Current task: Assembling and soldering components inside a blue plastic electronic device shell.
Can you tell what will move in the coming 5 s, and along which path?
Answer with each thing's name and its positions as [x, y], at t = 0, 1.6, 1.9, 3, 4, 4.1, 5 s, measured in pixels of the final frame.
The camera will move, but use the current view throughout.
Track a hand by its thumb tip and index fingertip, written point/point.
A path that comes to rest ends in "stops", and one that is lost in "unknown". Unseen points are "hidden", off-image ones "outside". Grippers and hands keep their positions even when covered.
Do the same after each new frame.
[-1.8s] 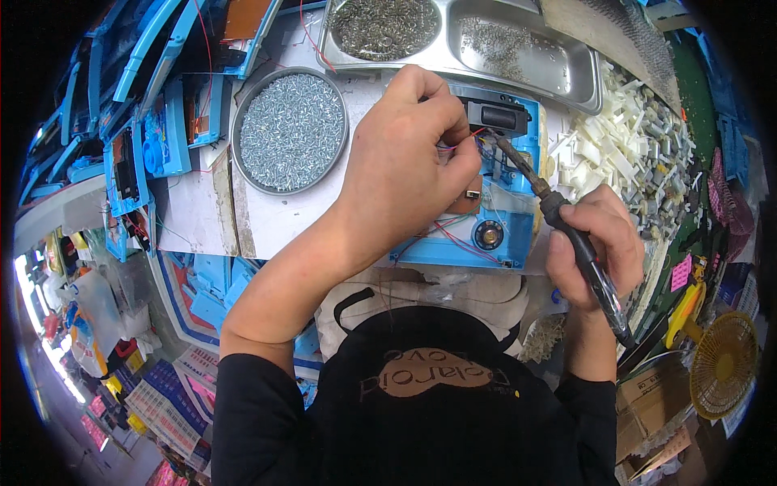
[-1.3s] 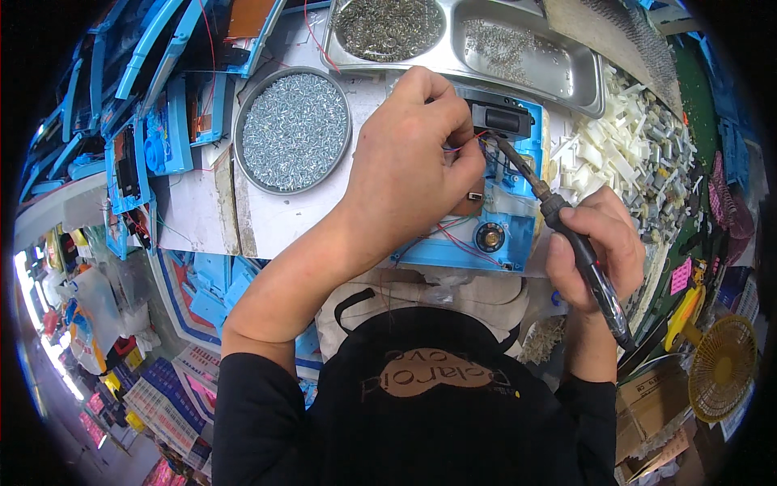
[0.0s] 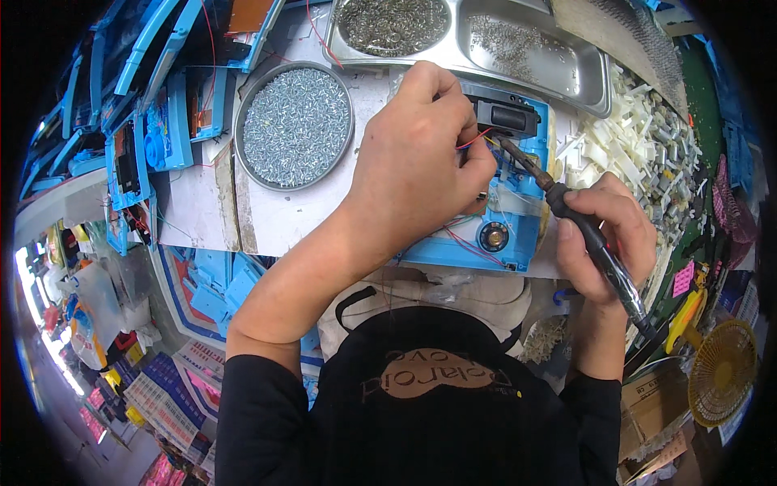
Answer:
black soldering iron: [584, 224] [603, 237] [610, 241] [591, 290] [587, 285] [593, 287] [618, 278]
left hand: [470, 140]/[460, 132] [469, 138]/[460, 133] [468, 150]/[466, 125] [471, 215]/[493, 206] [471, 217]/[495, 207] [470, 218]/[495, 208] [482, 217]/[498, 207]
right hand: [562, 220]/[573, 193] [587, 240]/[610, 216] [596, 247]/[619, 220] [580, 293]/[589, 270] [571, 287]/[581, 266] [578, 291]/[589, 269] [608, 285]/[621, 259]

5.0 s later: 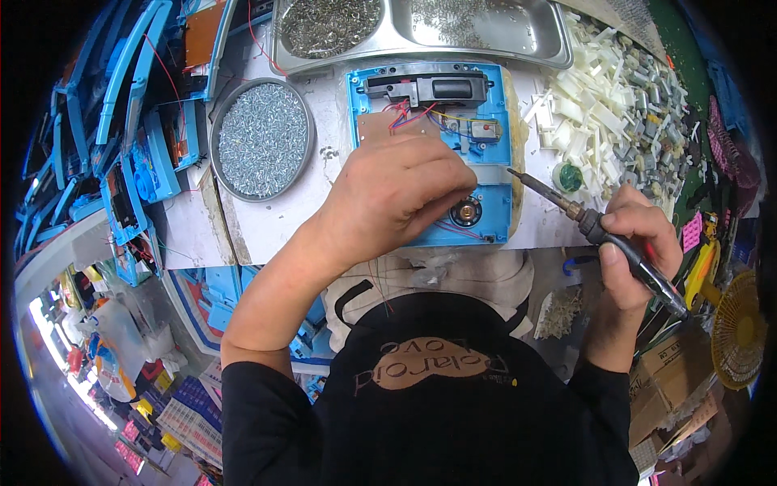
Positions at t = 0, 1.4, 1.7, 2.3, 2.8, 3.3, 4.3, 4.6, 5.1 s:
black soldering iron: [609, 238] [585, 257] [710, 270] [738, 195] hidden hidden hidden hidden hidden
left hand: [453, 194]/[463, 181] [448, 202]/[460, 192] [444, 204]/[448, 190] [436, 202]/[451, 184] [418, 200]/[449, 177] [453, 167]/[474, 133] [443, 162]/[459, 133] [442, 153]/[459, 134] [456, 147]/[467, 108]
right hand: [600, 247]/[609, 216] [572, 263]/[580, 238] [713, 258]/[715, 239] [738, 179]/[736, 171] [526, 146]/[533, 138] [499, 131]/[520, 132] [583, 50]/[583, 54] unknown

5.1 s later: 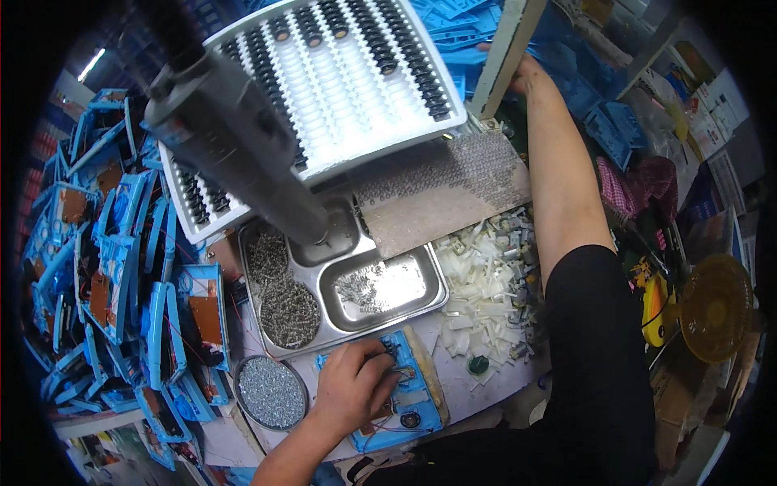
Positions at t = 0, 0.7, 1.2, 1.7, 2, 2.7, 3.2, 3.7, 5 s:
blue plastic back cover: hidden [585, 226] [367, 383] [375, 399] stops
left hand: [393, 378]/[388, 361] [394, 362]/[389, 348] [349, 400]/[308, 358] [359, 409]/[326, 375] [362, 413]/[335, 386] [275, 393]/[269, 394] [266, 390]/[263, 391] [327, 375]/[323, 370] [331, 370]/[327, 368]
right hand: [494, 43]/[486, 49] [628, 281]/[657, 224] [437, 392]/[449, 346] [427, 400]/[416, 371] [428, 398]/[405, 370] [296, 373]/[294, 368] [292, 350]/[293, 339] [404, 323]/[402, 315] [464, 340]/[464, 336]

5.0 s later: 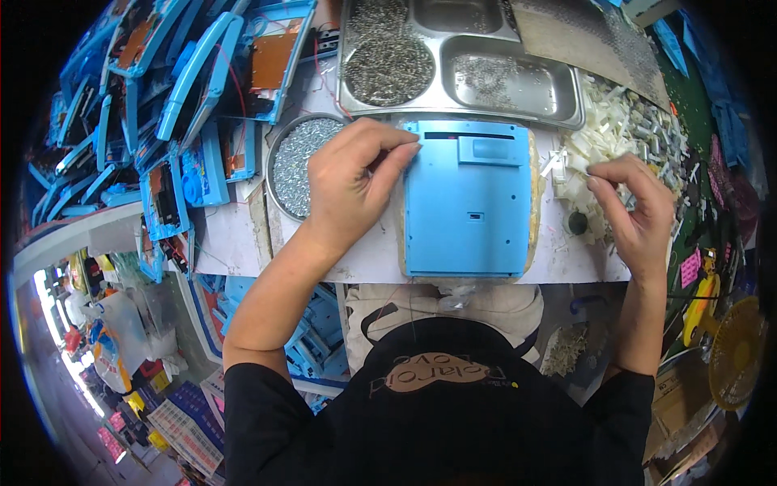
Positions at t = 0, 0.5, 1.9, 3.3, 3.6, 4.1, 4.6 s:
left hand: [419, 148]/[416, 142] [517, 129]/[501, 121] [400, 178]/[404, 159] [448, 234]/[435, 233] [502, 248]/[506, 237] [362, 177]/[348, 164] [348, 190]/[350, 179]
right hand: [592, 178]/[594, 172] [580, 179]/[584, 171] [533, 227]/[539, 213] [527, 204]/[529, 196] [535, 209]/[531, 194] [614, 83]/[613, 58] unknown

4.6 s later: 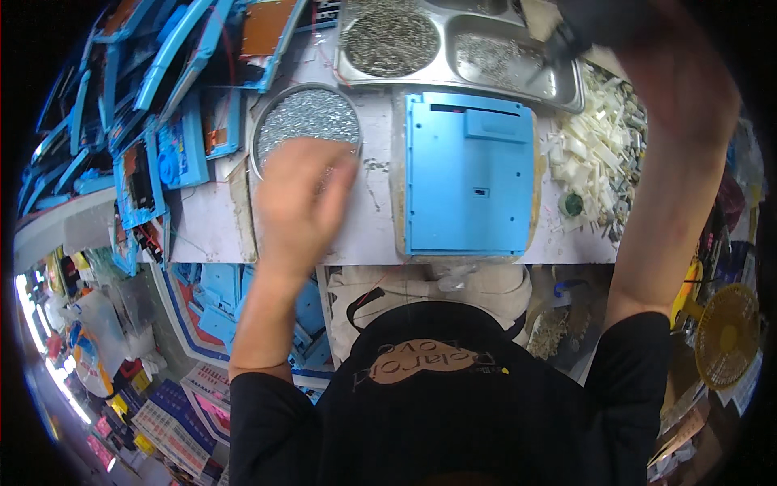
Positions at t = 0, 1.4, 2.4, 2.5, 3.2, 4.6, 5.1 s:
gray electric screwdriver: hidden [695, 308] [667, 282] [680, 272] [660, 81] [589, 168] outside
left hand: [343, 162]/[346, 151] [452, 195]/[452, 189] [467, 213]/[455, 209] [466, 214]/[454, 210] [465, 217]/[457, 213] [420, 213]/[411, 207] [442, 226]/[427, 225]

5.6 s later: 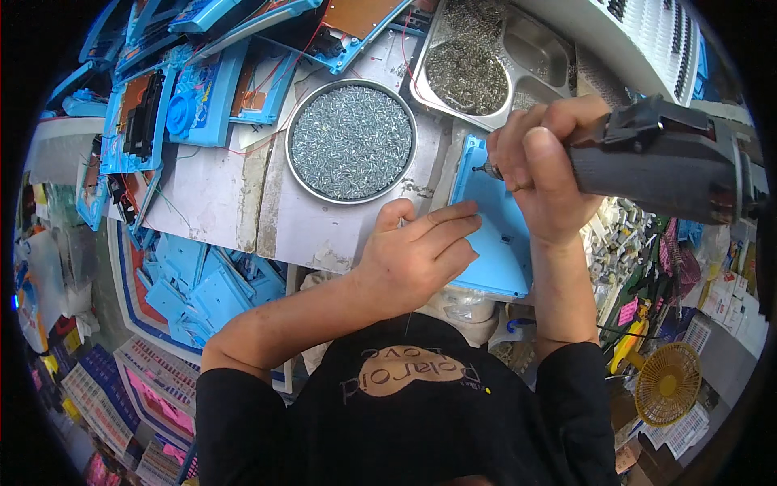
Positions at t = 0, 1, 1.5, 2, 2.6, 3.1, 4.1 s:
gray electric screwdriver: [631, 164] [626, 305] [585, 319] [624, 378] [555, 388] [685, 320] [669, 327]
left hand: [462, 258]/[452, 258] [355, 154]/[349, 139] [355, 144]/[345, 143] [436, 272]/[445, 261] [438, 275]/[467, 247] [495, 246]/[531, 225] [503, 201]/[524, 176]
right hand: [526, 128]/[545, 133] [548, 307]/[573, 247] [446, 289]/[485, 256] [581, 405]/[594, 333] [444, 358]/[483, 330] [664, 288]/[680, 264] [638, 309]/[637, 286]

